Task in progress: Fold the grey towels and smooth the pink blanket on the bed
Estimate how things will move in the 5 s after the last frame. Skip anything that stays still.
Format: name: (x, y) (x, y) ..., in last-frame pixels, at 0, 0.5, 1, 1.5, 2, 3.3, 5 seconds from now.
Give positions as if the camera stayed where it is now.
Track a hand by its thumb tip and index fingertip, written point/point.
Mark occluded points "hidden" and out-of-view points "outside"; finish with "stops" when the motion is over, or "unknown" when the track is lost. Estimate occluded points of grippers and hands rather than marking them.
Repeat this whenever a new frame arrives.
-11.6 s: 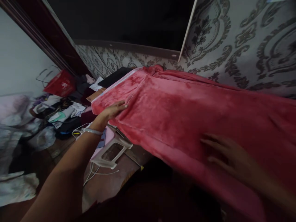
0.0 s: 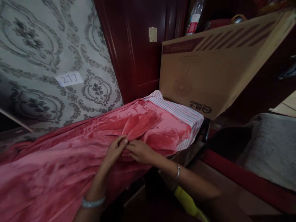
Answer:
pink plush blanket: (65, 163) (67, 168) (69, 167) (70, 167) (73, 165) (98, 134) (93, 154)
left hand: (128, 139)/(128, 136) (129, 154)/(127, 145) (119, 151)/(120, 144) (121, 151)/(122, 147) (107, 144)/(106, 142) (148, 84)/(150, 82) (95, 128)/(96, 129)

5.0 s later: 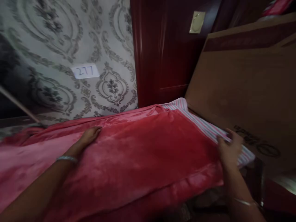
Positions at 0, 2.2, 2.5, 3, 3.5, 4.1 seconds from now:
pink plush blanket: (88, 166) (117, 159) (124, 162) (113, 166) (80, 172) (85, 164)
left hand: (101, 129)/(103, 130) (77, 129)/(74, 134) (78, 131)/(76, 132) (79, 175)/(86, 165) (106, 192)/(112, 182) (106, 195)/(108, 188)

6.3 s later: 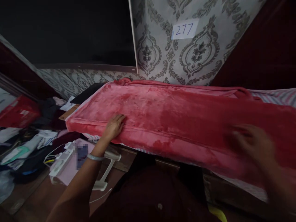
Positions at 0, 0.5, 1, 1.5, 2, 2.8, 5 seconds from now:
pink plush blanket: (173, 117) (177, 115) (166, 115) (167, 114) (168, 113) (170, 115) (150, 104)
left hand: (123, 123)/(126, 117) (120, 125)/(125, 124) (118, 119)/(116, 110) (114, 115)/(113, 111) (111, 115)/(103, 111) (109, 108)/(104, 103) (150, 101)/(150, 100)

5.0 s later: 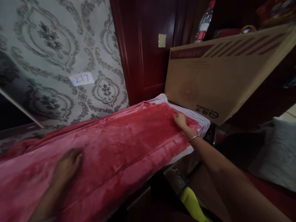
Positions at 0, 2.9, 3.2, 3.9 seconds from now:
pink plush blanket: (81, 160) (99, 146) stops
left hand: (80, 155)/(83, 153) (126, 148)/(127, 136) (127, 146)/(126, 136) (128, 143)/(126, 135)
right hand: (174, 115)/(172, 111) (162, 104)/(163, 105) (174, 107)/(174, 110) (185, 116)/(188, 118)

